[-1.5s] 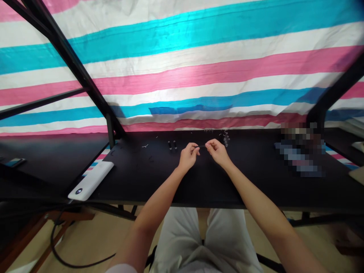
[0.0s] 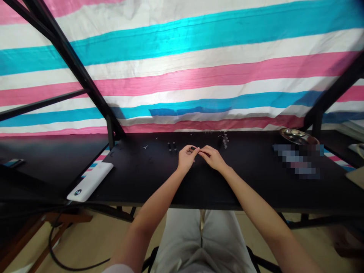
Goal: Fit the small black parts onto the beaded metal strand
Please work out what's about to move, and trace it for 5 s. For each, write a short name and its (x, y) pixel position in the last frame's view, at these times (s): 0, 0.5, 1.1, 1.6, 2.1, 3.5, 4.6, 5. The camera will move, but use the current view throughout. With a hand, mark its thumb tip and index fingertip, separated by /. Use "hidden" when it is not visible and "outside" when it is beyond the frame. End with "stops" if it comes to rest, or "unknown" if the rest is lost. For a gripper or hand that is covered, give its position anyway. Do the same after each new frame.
small clear vial: (200, 150) (199, 148) (227, 150) stops
small black spray cap: (192, 149) (189, 147) (212, 150) (219, 148) stops
small clear vial: (175, 149) (175, 149) (175, 149) (175, 149) (175, 149) (193, 143) (202, 148) (202, 148)
small black spray cap: (174, 144) (174, 144) (174, 144) (174, 144) (174, 144) (188, 143) (197, 148) (197, 148)
left hand: (199, 149)/(197, 150) (193, 144)/(190, 146) (213, 153)/(214, 152) (221, 150)/(218, 149) (221, 149)/(217, 148) (188, 146)/(187, 144) (197, 150)/(194, 148) (197, 149)/(194, 148)
right hand: (201, 154)/(197, 153) (203, 152)/(201, 151) (227, 152)/(227, 152) (225, 150)/(227, 151) (225, 150)/(226, 151) (206, 151)/(205, 149) (206, 148)/(204, 147) (206, 148)/(205, 146)

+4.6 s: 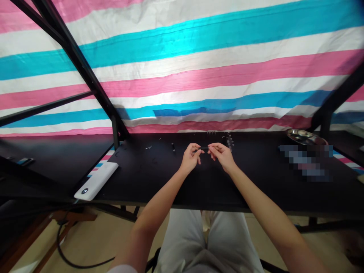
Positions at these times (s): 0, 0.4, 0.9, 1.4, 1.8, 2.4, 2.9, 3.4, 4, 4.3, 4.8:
small clear vial: (207, 149) (207, 148) (207, 148) (208, 147) (209, 145) (207, 150) (206, 152) (206, 156) (229, 153) (232, 152) (232, 153)
small black spray cap: (202, 149) (202, 148) (202, 148) (198, 147) (197, 146) (197, 148) (201, 151) (202, 156) (207, 158) (223, 150) (222, 150)
left hand: (201, 150)/(198, 148) (202, 150)/(198, 148) (201, 149)/(198, 147) (199, 147)/(195, 147) (198, 147)/(195, 147) (199, 148)/(195, 148) (205, 153)/(201, 152) (205, 157)/(204, 155) (209, 161)/(207, 162) (225, 152)/(221, 153) (225, 152)/(222, 152)
right hand: (211, 148)/(209, 147) (211, 148)/(209, 147) (211, 148)/(209, 146) (214, 146)/(212, 145) (215, 146)/(214, 144) (210, 151)/(210, 151) (207, 155)/(205, 154) (207, 159)/(206, 158) (227, 155)/(227, 155) (232, 152)/(233, 154) (231, 154)/(233, 154)

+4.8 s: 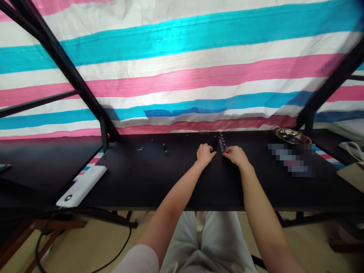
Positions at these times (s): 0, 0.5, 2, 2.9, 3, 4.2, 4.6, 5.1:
small clear vial: (166, 151) (166, 151) (206, 150) (201, 149) (202, 150) (227, 156) (228, 155) (227, 151)
small black spray cap: (164, 146) (164, 146) (202, 151) (198, 151) (199, 151) (213, 154) (209, 155) (213, 155)
left hand: (216, 152)/(214, 153) (206, 155)/(203, 152) (203, 150)/(202, 149) (202, 150)/(201, 148) (203, 151)/(202, 149) (215, 157)/(214, 155) (214, 158)/(208, 154) (217, 156)/(212, 154)
right hand: (223, 154)/(225, 154) (224, 158)/(227, 159) (210, 149)/(209, 148) (207, 153)/(206, 150) (205, 156)/(205, 153) (223, 158)/(225, 158) (224, 161)/(229, 157) (224, 154)/(230, 159)

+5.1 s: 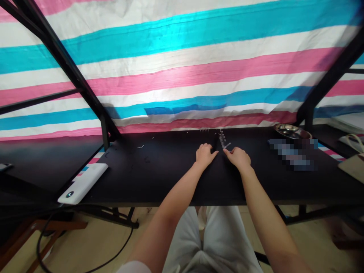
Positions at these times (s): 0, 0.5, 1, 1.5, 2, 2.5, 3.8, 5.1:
small clear vial: (227, 146) (230, 148) (225, 146) (223, 146) (219, 145) (218, 145) (212, 148) (161, 146)
small black spray cap: (213, 151) (212, 149) (215, 146) (217, 145) (214, 144) (215, 144) (207, 148) (160, 142)
left hand: (217, 152)/(212, 150) (214, 151)/(212, 151) (219, 148)/(218, 146) (217, 146)/(219, 144) (210, 142)/(215, 141) (210, 141)/(215, 136) (209, 146)/(208, 148) (163, 147)/(162, 149)
right hand: (225, 150)/(231, 155) (228, 153)/(231, 152) (226, 144)/(227, 144) (228, 142)/(229, 143) (226, 143)/(225, 143) (218, 147)/(217, 145) (215, 151)/(212, 146) (226, 145)/(223, 143)

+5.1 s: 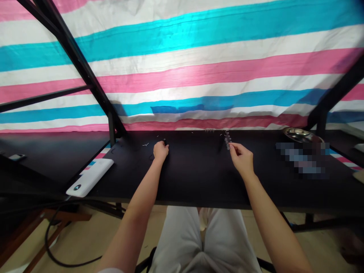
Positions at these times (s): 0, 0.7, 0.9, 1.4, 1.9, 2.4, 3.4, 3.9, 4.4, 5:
small clear vial: hidden (233, 151) (233, 153) (233, 156) (241, 139) (241, 142) (230, 151) (224, 144) (216, 147) (220, 148)
small black spray cap: hidden hidden (219, 149) (219, 149) (219, 149) (219, 149) (219, 148) (205, 143) (204, 145) (206, 149)
left hand: (168, 146)/(166, 147) (173, 149)/(170, 153) (182, 152)/(179, 157) (184, 152)/(182, 157) (184, 152)/(182, 157) (184, 152)/(181, 157) (219, 152)/(221, 144) (207, 144)/(205, 143) (204, 146)/(202, 146) (208, 151)/(205, 149)
right hand: (232, 147)/(229, 144) (234, 154)/(233, 149) (233, 154)/(233, 152) (232, 156)/(233, 156) (237, 145)/(238, 142) (249, 145)/(250, 144) (236, 146)/(240, 152) (231, 146)/(231, 144) (224, 150)/(226, 149) (227, 148)/(229, 148)

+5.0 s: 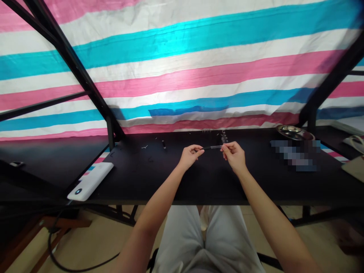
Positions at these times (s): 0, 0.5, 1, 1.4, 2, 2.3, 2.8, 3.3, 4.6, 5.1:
small clear vial: (216, 147) (213, 151) (212, 153) (211, 154) (210, 159) (211, 157) (207, 160) (188, 155) (169, 146) (170, 147)
small black spray cap: (203, 149) (206, 154) (206, 153) (206, 153) (207, 159) (208, 157) (204, 160) (186, 154) (169, 143) (169, 143)
left hand: (205, 151)/(203, 149) (208, 154)/(206, 154) (208, 154)/(206, 155) (207, 152)/(204, 154) (212, 161)/(211, 159) (208, 157)/(208, 159) (172, 141)/(174, 144) (157, 150)/(159, 151) (159, 147)/(160, 149) (159, 147)/(161, 149)
right hand: (223, 147)/(225, 147) (218, 150)/(220, 151) (215, 152)/(218, 153) (213, 155)/(216, 155) (210, 161)/(211, 164) (209, 160)/(212, 162) (205, 163)/(206, 164) (186, 157)/(187, 158) (168, 150)/(172, 150) (169, 150)/(171, 148)

